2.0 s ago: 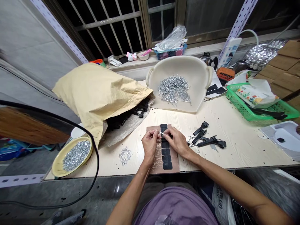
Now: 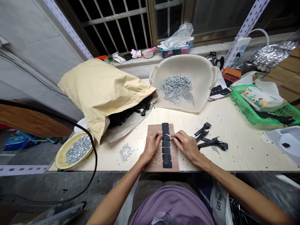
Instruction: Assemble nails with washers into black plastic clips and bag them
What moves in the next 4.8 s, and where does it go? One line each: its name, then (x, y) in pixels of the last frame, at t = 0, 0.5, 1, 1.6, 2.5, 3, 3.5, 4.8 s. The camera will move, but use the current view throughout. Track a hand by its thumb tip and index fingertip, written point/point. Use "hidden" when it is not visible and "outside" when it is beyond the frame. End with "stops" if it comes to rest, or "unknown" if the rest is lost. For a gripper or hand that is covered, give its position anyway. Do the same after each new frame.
black plastic clip with nail: (173, 137) (168, 136) (167, 137) (168, 138) (169, 137) (168, 137) (169, 140) (163, 138)
left hand: (163, 135)/(163, 137) (162, 133)/(162, 134) (164, 134)/(163, 134) (165, 136)/(163, 137) (166, 134)/(163, 135) (164, 133)/(163, 136) (156, 135)/(154, 133) (159, 137)/(159, 135)
right hand: (174, 139)/(172, 137) (170, 138)/(166, 136) (170, 138)/(169, 138) (171, 139)/(170, 139) (170, 137)/(169, 137) (170, 138)/(169, 137) (168, 140)/(166, 139) (165, 140)/(161, 137)

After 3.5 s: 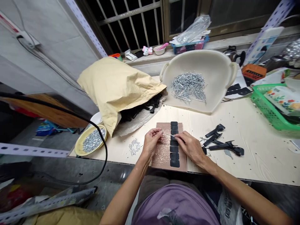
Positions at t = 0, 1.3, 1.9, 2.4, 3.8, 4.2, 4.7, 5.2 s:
black plastic clip with nail: (177, 138) (171, 136) (172, 136) (173, 137) (176, 138) stops
left hand: (164, 132)/(161, 130) (167, 135)/(167, 132) (166, 133)/(167, 131) (169, 134)/(168, 135) (169, 136)/(169, 138) (167, 137)/(167, 137) stops
right hand: (176, 138)/(173, 137) (172, 138)/(168, 135) (173, 137)/(167, 133) (173, 139)/(168, 135) (175, 139)/(173, 139) (175, 139)/(171, 138) (180, 139)/(174, 136) (179, 138)/(175, 138)

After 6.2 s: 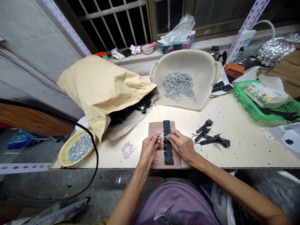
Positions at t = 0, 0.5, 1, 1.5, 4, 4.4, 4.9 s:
black plastic clip with nail: (168, 138) (167, 138) (167, 137) (168, 137) (177, 145) (173, 150) (172, 155)
left hand: (160, 134)/(160, 135) (160, 135)/(161, 136) (160, 134)/(162, 135) (163, 134)/(163, 137) (74, 123)/(77, 122) (115, 157)/(119, 153) (119, 153)/(122, 154)
right hand: (170, 139)/(168, 138) (168, 139)/(167, 138) (167, 137)/(167, 137) (169, 137)/(169, 137) (173, 150)/(172, 146) (168, 153)/(168, 149) (169, 162)/(167, 156)

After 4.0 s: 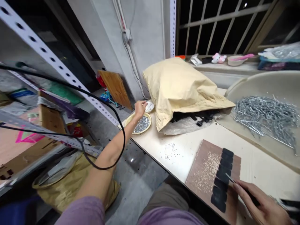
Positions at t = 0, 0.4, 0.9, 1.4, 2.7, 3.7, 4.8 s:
black plastic clip with nail: (246, 193) (240, 194) (232, 199) (230, 202) (221, 169) (234, 173) (239, 175)
left hand: (148, 104)/(149, 104) (164, 149)/(166, 147) (165, 147)/(166, 149) (161, 145)/(164, 146) (213, 155)/(210, 156) (224, 160)/(222, 158) (231, 164)/(226, 164)
right hand: (238, 194)/(232, 186) (231, 193)/(227, 186) (224, 202)/(220, 192) (222, 201)/(217, 192) (221, 169)/(212, 156) (235, 172)/(229, 170) (236, 171)/(231, 174)

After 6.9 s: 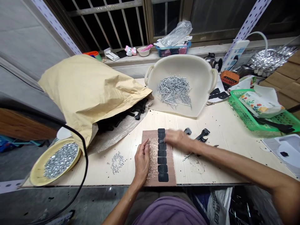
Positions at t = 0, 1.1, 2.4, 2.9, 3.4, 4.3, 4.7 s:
bunch of black clips with nails: (202, 137) (208, 146) outside hidden hidden hidden hidden
handful of black plastic clips: hidden hidden hidden hidden (109, 126) (129, 122) (126, 127)
left hand: (148, 145)/(149, 139) (151, 145)/(151, 138) (156, 147)/(155, 140) (147, 150)/(150, 144) (119, 124)/(119, 121) (129, 126)/(132, 123) (130, 124)/(131, 125)
right hand: (166, 138)/(167, 142) (203, 149)/(195, 136) outside (154, 139)/(151, 137) (137, 113)/(133, 112) (133, 124)/(135, 118) (142, 118)/(141, 114)

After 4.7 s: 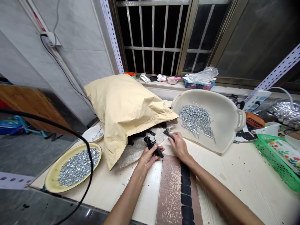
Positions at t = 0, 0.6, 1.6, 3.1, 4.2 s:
handful of black plastic clips: (153, 146) (140, 142) (151, 142) (154, 138) (165, 141)
black plastic clip: (150, 133) (151, 132) (163, 139) hidden hidden
left hand: (159, 144)/(158, 145) (150, 140)/(147, 139) (158, 144)/(156, 140) (157, 142)/(154, 136) (177, 147)/(174, 145)
right hand: (169, 140)/(167, 136) (155, 132)/(154, 137) (163, 144)/(160, 142) (166, 140)/(163, 130) (197, 129)/(195, 131)

